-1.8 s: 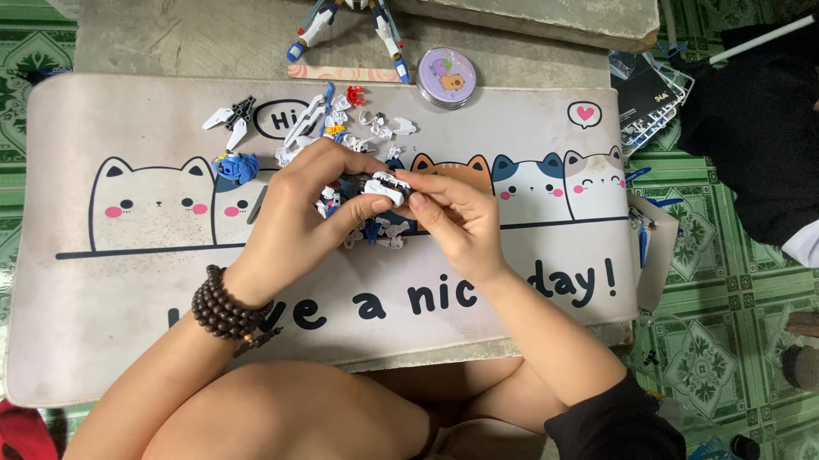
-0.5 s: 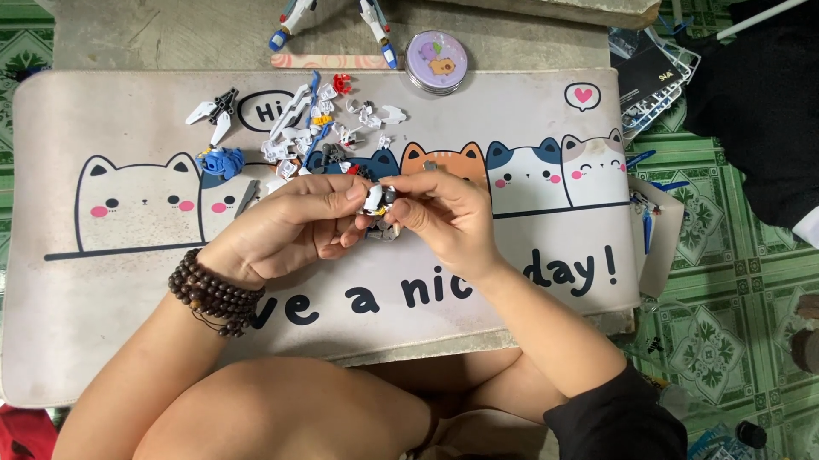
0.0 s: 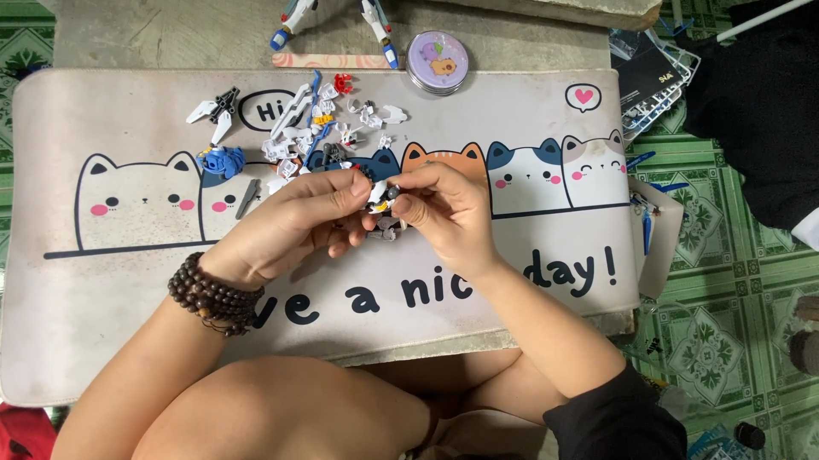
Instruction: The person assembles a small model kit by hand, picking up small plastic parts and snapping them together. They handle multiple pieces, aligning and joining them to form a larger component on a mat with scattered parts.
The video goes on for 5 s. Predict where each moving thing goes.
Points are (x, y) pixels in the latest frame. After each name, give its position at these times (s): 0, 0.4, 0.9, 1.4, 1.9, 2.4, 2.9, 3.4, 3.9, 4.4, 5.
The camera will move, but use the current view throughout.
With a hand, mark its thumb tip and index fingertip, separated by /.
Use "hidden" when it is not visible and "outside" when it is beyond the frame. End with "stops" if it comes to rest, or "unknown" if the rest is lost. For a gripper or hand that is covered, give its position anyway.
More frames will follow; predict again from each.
white and yellow model subassembly: (380, 197) (382, 198) (378, 204) (380, 203) (388, 230) (388, 190) (389, 193) (388, 204) (396, 207) (399, 200) (391, 192)
left hand: (362, 178)/(372, 211) (368, 179)/(373, 207) (365, 178)/(374, 201) (364, 173)/(378, 187) (392, 213)/(379, 184) (385, 206)/(376, 175) (383, 209)/(375, 175) (381, 207)/(379, 186) (387, 211)/(381, 192) (391, 206)/(384, 189) (396, 212)/(390, 165)
right hand: (392, 202)/(391, 186) (388, 197)/(385, 184) (391, 200)/(379, 175) (395, 199)/(383, 176) (404, 201)/(394, 177) (408, 203)/(402, 175) (403, 202)/(397, 178) (404, 211)/(396, 191) (405, 214)/(404, 194) (413, 208)/(409, 190) (414, 182)/(407, 179)

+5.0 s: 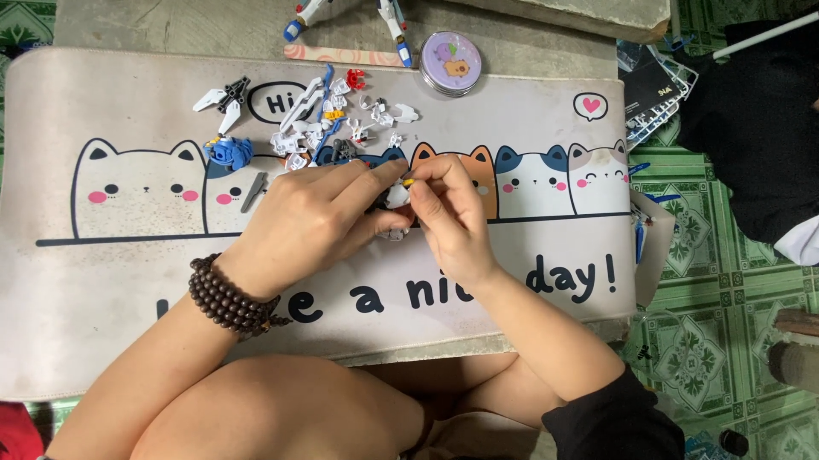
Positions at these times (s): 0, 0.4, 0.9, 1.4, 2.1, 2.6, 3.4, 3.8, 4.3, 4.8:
white and yellow model subassembly: (398, 194) (390, 211) (399, 223) (398, 237) (387, 214) (401, 188) (394, 198) (395, 176) (395, 185) (392, 197)
left hand: (405, 216)/(401, 168) (384, 229)/(407, 190) (402, 239)/(417, 204) (397, 245)/(410, 215) (397, 233)/(402, 199) (390, 213)/(388, 177) (398, 197)/(392, 186) (379, 176)/(393, 163) (392, 195)/(392, 164) (393, 195)/(389, 178)
right hand: (420, 184)/(413, 181) (418, 191)/(409, 189) (408, 207)/(387, 206) (409, 205)/(407, 214) (421, 185)/(400, 201) (411, 197)/(412, 170) (404, 201)/(397, 194) (411, 186)/(399, 146) (401, 193)/(400, 165) (398, 200)/(397, 187)

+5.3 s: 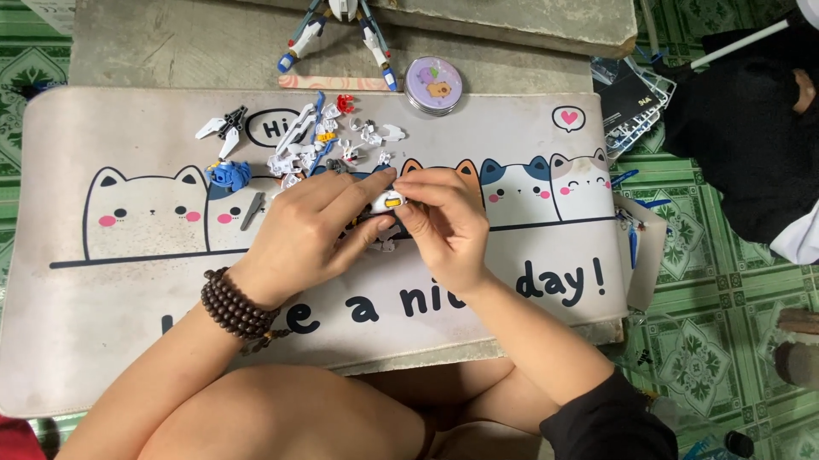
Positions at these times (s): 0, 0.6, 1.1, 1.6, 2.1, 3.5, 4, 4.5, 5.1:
white and yellow model subassembly: (388, 202) (387, 213) (356, 162) (344, 158) (317, 142) (273, 121) (296, 128) (353, 168) (364, 197)
long gray plastic piece: (431, 196) (431, 196) (431, 196) (431, 196) (431, 196) hidden hidden (385, 201) (391, 210)
left hand: (390, 214)/(391, 179) (382, 216)/(370, 215) (342, 172)/(370, 196) (362, 177)/(348, 149) (343, 166)/(322, 119) (293, 150)/(264, 97) (314, 146)/(289, 94) (361, 176)/(352, 137) (351, 175)/(372, 155)
right hand: (400, 205)/(394, 188) (395, 210)/(383, 201) (410, 194)/(407, 154) (405, 185)/(396, 171) (397, 357)/(381, 352) (420, 184)/(417, 164) (401, 199)/(397, 181) (385, 207)/(393, 193) (412, 195)/(398, 196)

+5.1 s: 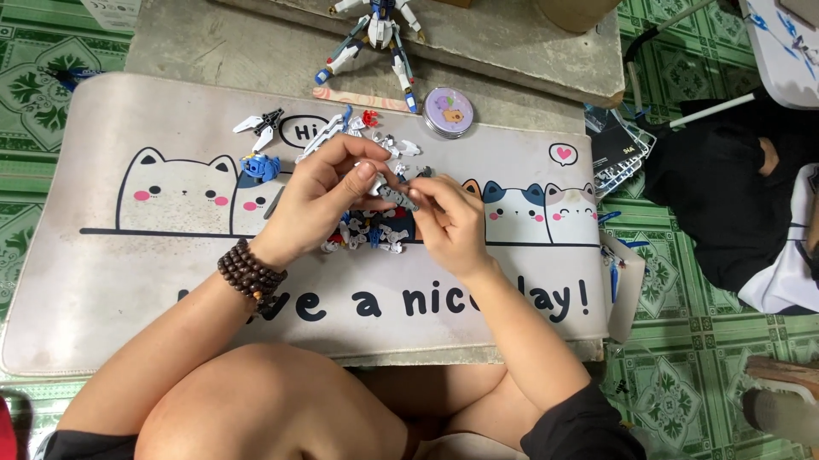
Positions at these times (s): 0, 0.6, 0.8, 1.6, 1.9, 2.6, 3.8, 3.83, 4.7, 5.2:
white and yellow model subassembly: (377, 185) (384, 200) (387, 203) (393, 212) (400, 231) (385, 202) (336, 168) (337, 168) (324, 132) (337, 139)
long gray plastic piece: (399, 199) (403, 218) (403, 221) hidden hidden (403, 219) (337, 201) (338, 200) (322, 161) (328, 170)
left hand: (370, 164)/(387, 152) (381, 177)/(396, 166) (386, 180)/(399, 167) (401, 202)/(410, 179) (407, 218)/(417, 190) (375, 172)/(389, 149) (322, 135)/(344, 175) (326, 138)/(347, 171) (307, 117)/(341, 132) (315, 122)/(354, 123)
right hand: (417, 189)/(405, 189) (432, 184)/(423, 198) (419, 191)/(410, 204) (421, 200)/(412, 206) (418, 207)/(417, 222) (421, 195)/(408, 197) (385, 233)/(409, 243) (387, 230)/(403, 235) (384, 216)/(380, 201) (386, 217)/(380, 204)

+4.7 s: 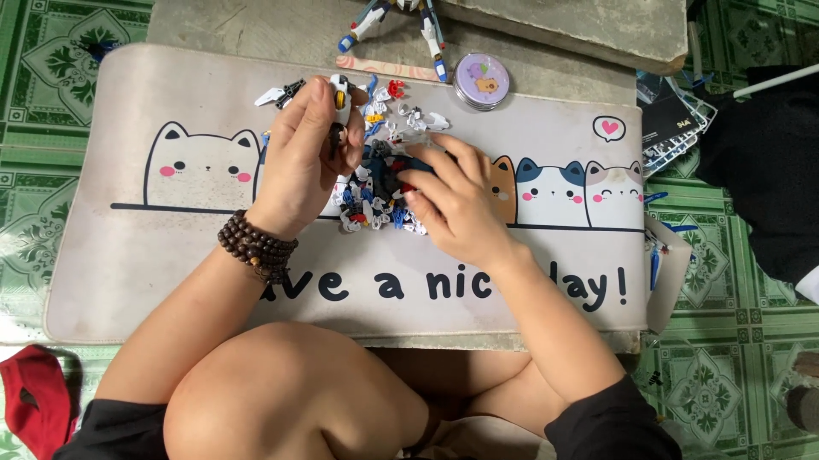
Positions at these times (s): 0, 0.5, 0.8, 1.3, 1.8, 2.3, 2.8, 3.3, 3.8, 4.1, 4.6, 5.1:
white and yellow model subassembly: (339, 101) (354, 109) (358, 113) (348, 105) (345, 102) (381, 138) (404, 165) (408, 164) (411, 168) stops
long gray plastic piece: (337, 134) (343, 144) (343, 151) (336, 137) (335, 135) hidden hidden hidden hidden hidden hidden hidden
dark gray round joint piece: hidden hidden (407, 202) (407, 202) (426, 199) (432, 183) (431, 182) (435, 183) (435, 180) (431, 185) (436, 175) (435, 174)
left hand: (319, 84)/(359, 101) (328, 89)/(373, 91) (326, 91)/(377, 95) (321, 82)/(369, 94) (312, 76)/(368, 97) (356, 114)/(399, 113) (388, 147)/(421, 158) (398, 157)/(418, 145) (406, 164)/(417, 156) (411, 176)/(416, 162) (418, 186)/(410, 145) (414, 179)/(421, 156)
right hand: (406, 194)/(401, 178) (409, 195)/(402, 181) (409, 189)/(401, 185) (433, 205)/(428, 196) (411, 213)/(407, 188) (447, 183)/(430, 157) (444, 180)/(427, 167) (434, 194)/(427, 170) (433, 197)/(472, 144) (428, 202)/(466, 146) (433, 190)/(474, 136) (434, 186)/(470, 134)

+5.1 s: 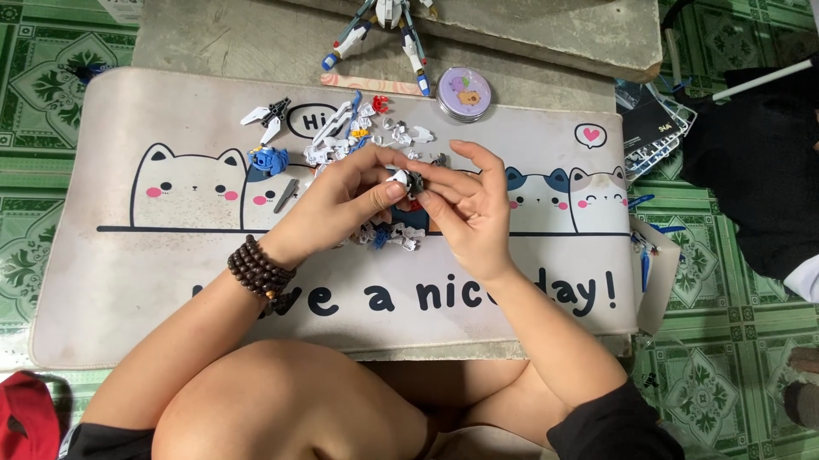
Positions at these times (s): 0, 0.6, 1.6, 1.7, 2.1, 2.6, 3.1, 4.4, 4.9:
white and yellow model subassembly: (399, 181) (397, 167) (403, 188) (403, 189) (402, 196) (404, 187) (408, 200) (309, 111) (339, 123)
left hand: (400, 190)/(407, 167) (390, 172)/(411, 173) (413, 206)/(412, 183) (410, 205)/(409, 185) (410, 219)/(401, 196) (410, 209)/(407, 178) (414, 208)/(410, 195) (306, 111)/(323, 99) (341, 135)/(324, 100)
right hand: (421, 195)/(453, 144) (408, 207)/(444, 150) (419, 193)/(420, 180) (418, 196)/(422, 180) (424, 187)/(420, 184) (444, 176)/(419, 169) (424, 198)/(427, 196) (418, 193)/(404, 177) (417, 197)/(403, 170)

